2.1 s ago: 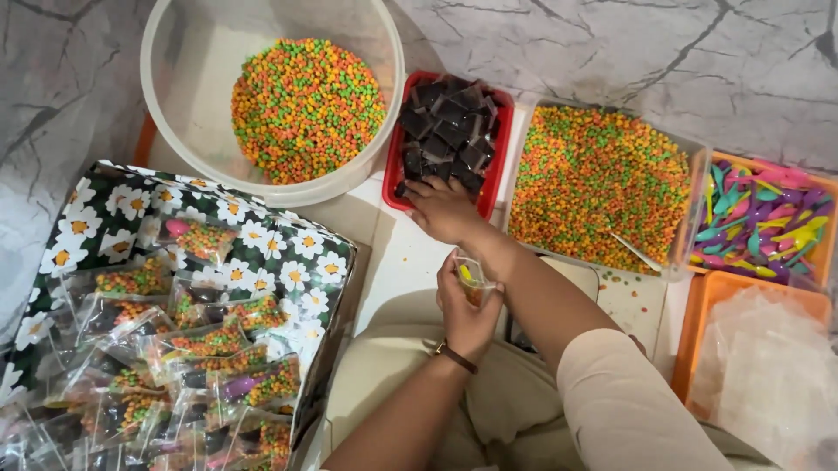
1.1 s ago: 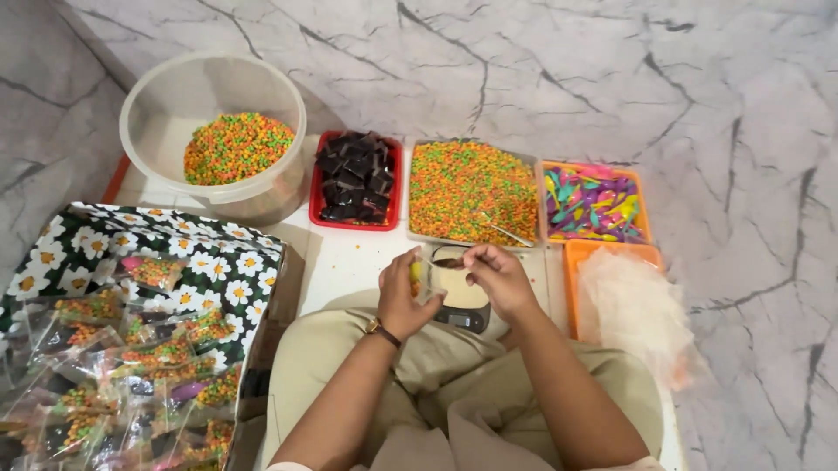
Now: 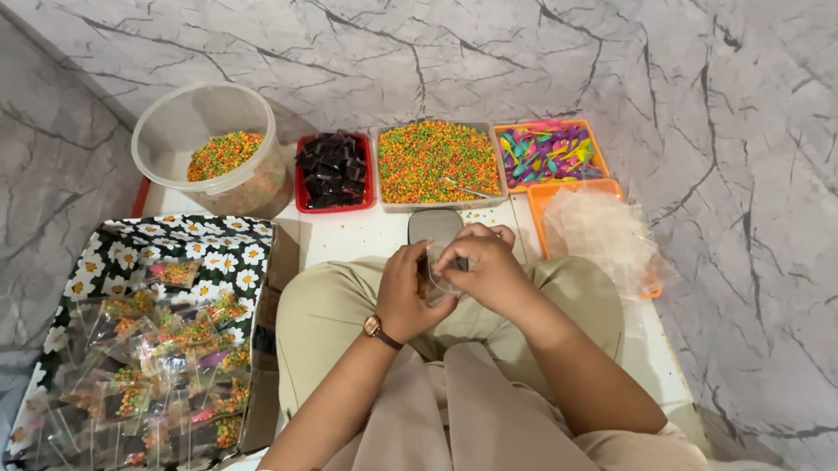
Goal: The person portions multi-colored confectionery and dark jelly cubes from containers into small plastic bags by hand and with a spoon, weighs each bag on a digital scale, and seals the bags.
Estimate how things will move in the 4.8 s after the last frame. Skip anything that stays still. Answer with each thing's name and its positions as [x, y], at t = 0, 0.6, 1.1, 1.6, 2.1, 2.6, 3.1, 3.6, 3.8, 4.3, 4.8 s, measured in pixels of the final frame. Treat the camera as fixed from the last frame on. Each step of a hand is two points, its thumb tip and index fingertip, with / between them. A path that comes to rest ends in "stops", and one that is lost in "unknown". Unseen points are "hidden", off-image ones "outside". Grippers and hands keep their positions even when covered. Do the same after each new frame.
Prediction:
clear candy bag with yellow spoon: [433, 272] [425, 276] [447, 292] [453, 291] [455, 289] [456, 295] [461, 283] [279, 247] [178, 286] [147, 339] hidden
dark jelly packet: [452, 266] [426, 284] [448, 288] [454, 291] [456, 292] [457, 294] [459, 281] [271, 249] [165, 286] hidden hidden
left hand: [454, 294]/[432, 242] [453, 285]/[420, 243] [438, 276]/[435, 271] [442, 278]/[439, 280] [450, 284]/[446, 283] [446, 288]/[439, 287] [431, 284]/[430, 276] [261, 254]/[259, 246] [146, 288]/[162, 288] [169, 350]/[142, 345] [228, 356]/[221, 338]
right hand: [442, 274]/[442, 270] [438, 291]/[427, 276] [458, 286]/[463, 263] [457, 280]/[467, 260] [459, 288]/[467, 294] [477, 280]/[479, 276] [462, 311]/[483, 281] [496, 243]/[496, 214] [530, 233]/[533, 221] [528, 230]/[528, 229] [516, 237]/[516, 238]

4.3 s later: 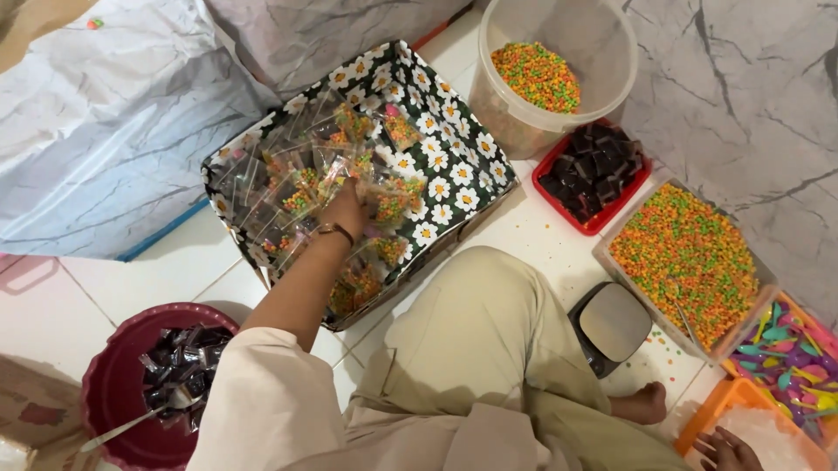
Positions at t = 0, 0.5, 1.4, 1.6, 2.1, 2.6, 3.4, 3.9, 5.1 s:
left hand: [365, 208]/[352, 183] [388, 248]/[394, 228] [413, 241]/[397, 245] [414, 264]/[405, 265] [472, 273]/[463, 266] [517, 309]/[506, 299] [523, 300]/[508, 294] outside/[693, 424] [648, 427]/[654, 437]
right hand: [723, 439]/[719, 435] [704, 431]/[698, 426] [728, 449]/[720, 437] outside outside outside outside outside outside

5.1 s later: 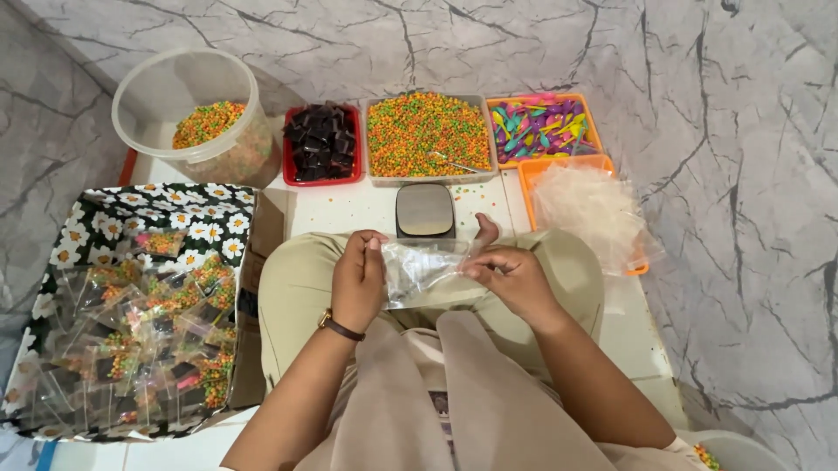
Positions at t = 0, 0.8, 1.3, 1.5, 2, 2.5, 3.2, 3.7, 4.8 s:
clear candy bag with purple spoon: [412, 272] [416, 276] [386, 259] [443, 283] [450, 249] [368, 227] [390, 221] stops
empty clear plastic bag: [443, 272] [450, 278] [454, 253] [478, 277] [516, 222] hidden hidden hidden hidden
small purple plastic spoon: hidden hidden hidden hidden hidden hidden [528, 121] [412, 217] [396, 214]
left hand: [373, 241]/[387, 243] [378, 246]/[389, 236] [397, 263]/[374, 222] [468, 322]/[459, 234] [464, 279]/[455, 225] [378, 232]/[359, 220] [403, 229]/[380, 206] [409, 243]/[383, 202] [414, 238]/[387, 195]
right hand: [467, 274]/[465, 270] [467, 275]/[473, 278] [487, 266]/[500, 266] [465, 285]/[479, 274] [505, 224]/[500, 221] [515, 175]/[507, 165] [527, 119]/[518, 127] [422, 223]/[422, 228] [464, 198]/[470, 202]

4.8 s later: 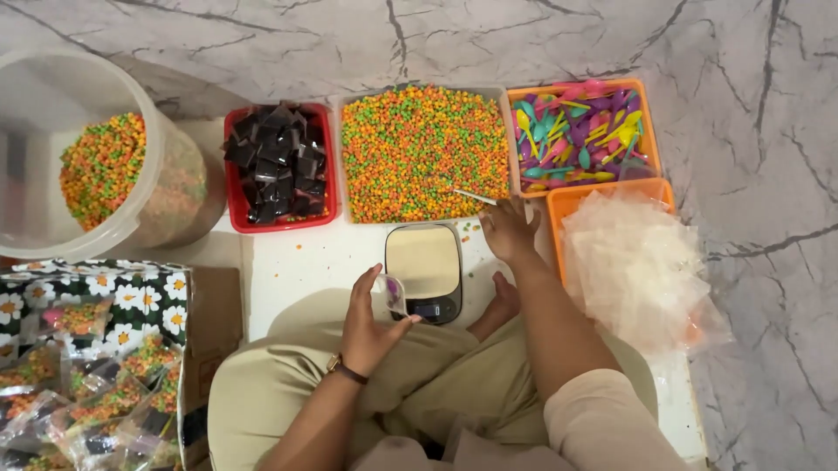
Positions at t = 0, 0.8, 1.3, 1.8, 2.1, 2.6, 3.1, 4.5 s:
clear candy bag with purple spoon: [390, 296] [389, 295] [386, 292] [388, 291] [385, 288] [380, 283] [403, 231] [425, 184]
small purple plastic spoon: [393, 288] [388, 291] [386, 291] [386, 289] [383, 285] [382, 282] [403, 224] hidden
metal spoon: [470, 194] [441, 142] [406, 145] [418, 190] [420, 190] [503, 167] [508, 185] [465, 174]
left hand: [418, 318]/[379, 263] [415, 315]/[374, 265] [413, 313]/[373, 264] [414, 312]/[375, 263] [411, 307]/[369, 262] [411, 303]/[365, 258] [428, 256]/[392, 206] [450, 195]/[413, 163]
right hand: [480, 213]/[486, 210] [461, 152]/[459, 146] [421, 167]/[412, 152] [434, 197]/[430, 198] [447, 212]/[437, 199] [528, 193]/[527, 183] [524, 181]/[520, 184] [490, 193]/[480, 180]

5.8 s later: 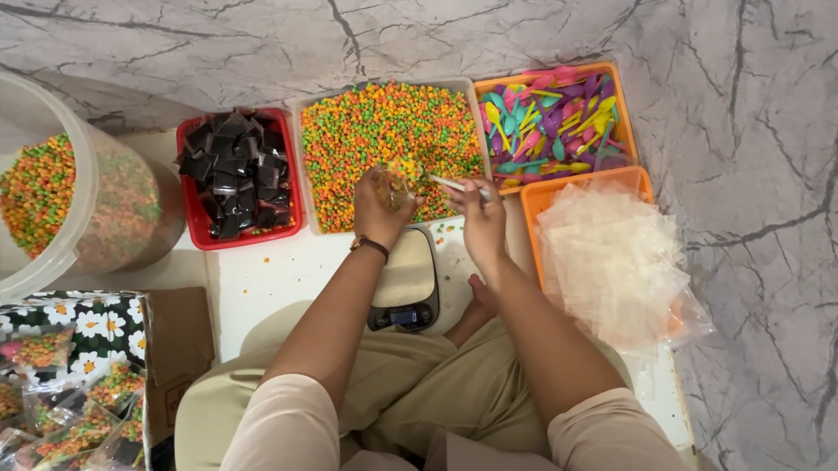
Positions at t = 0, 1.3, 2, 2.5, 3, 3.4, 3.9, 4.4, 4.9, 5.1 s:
clear candy bag with purple spoon: [395, 191] [387, 194] [383, 189] [388, 193] [392, 190] [382, 182] [386, 188] [388, 184] [370, 184] [385, 197]
metal spoon: [436, 179] [450, 176] [455, 180] [440, 192] [439, 176] [436, 162] [440, 200] [437, 175] [447, 191] [441, 192]
left hand: [423, 202]/[379, 169] [419, 203]/[374, 175] [410, 196]/[371, 171] [413, 200]/[372, 174] [422, 198]/[378, 167] [402, 183]/[372, 165] [411, 193]/[370, 167] [415, 194]/[372, 164] [402, 191]/[357, 161] [413, 210]/[373, 179]
right hand: [475, 183]/[463, 181] [497, 175]/[480, 177] [474, 188]/[466, 182] [473, 194]/[462, 189] [472, 183]/[463, 180] [468, 184]/[457, 174] [466, 201]/[457, 196] [469, 183]/[458, 179] [477, 194]/[484, 187] [453, 188]/[472, 162]

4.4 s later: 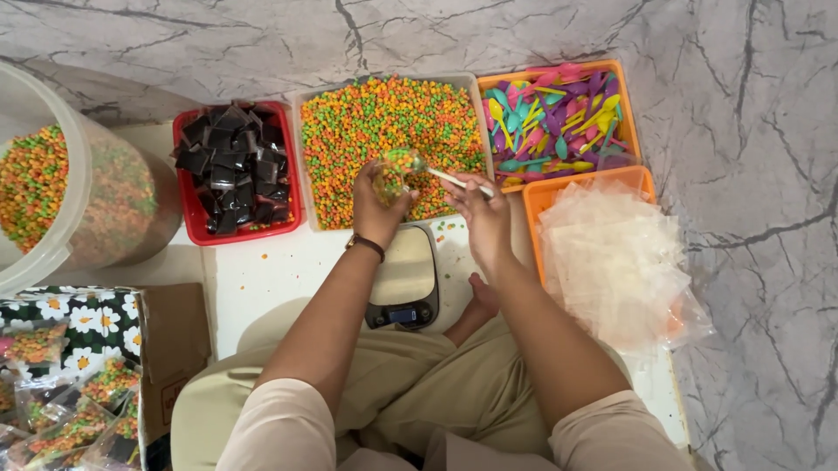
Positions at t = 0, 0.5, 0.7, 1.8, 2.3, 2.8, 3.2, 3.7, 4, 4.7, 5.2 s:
clear candy bag with purple spoon: [390, 182] [372, 181] [387, 195] [390, 276] [399, 258] [397, 262] [397, 262] [389, 256] [392, 250] [363, 210] [361, 213]
metal spoon: [440, 173] [449, 188] [444, 189] stops
left hand: [417, 192]/[374, 161] [404, 189]/[359, 158] [415, 209]/[375, 176] [396, 306]/[311, 242] [279, 298]/[232, 288] [283, 297]/[257, 277] [276, 297]/[261, 276] [370, 333]/[324, 275] [408, 286]/[374, 228] [381, 229]/[343, 204] [381, 233]/[339, 201]
right hand: [473, 182]/[461, 178] [480, 193]/[487, 185] [455, 186]/[476, 160] [429, 263]/[430, 256] [437, 255]/[438, 249] [442, 242]/[454, 236] [451, 238]/[465, 233] [420, 253]/[419, 249] [408, 250]/[408, 242] [424, 227]/[422, 211] [424, 228]/[421, 211]

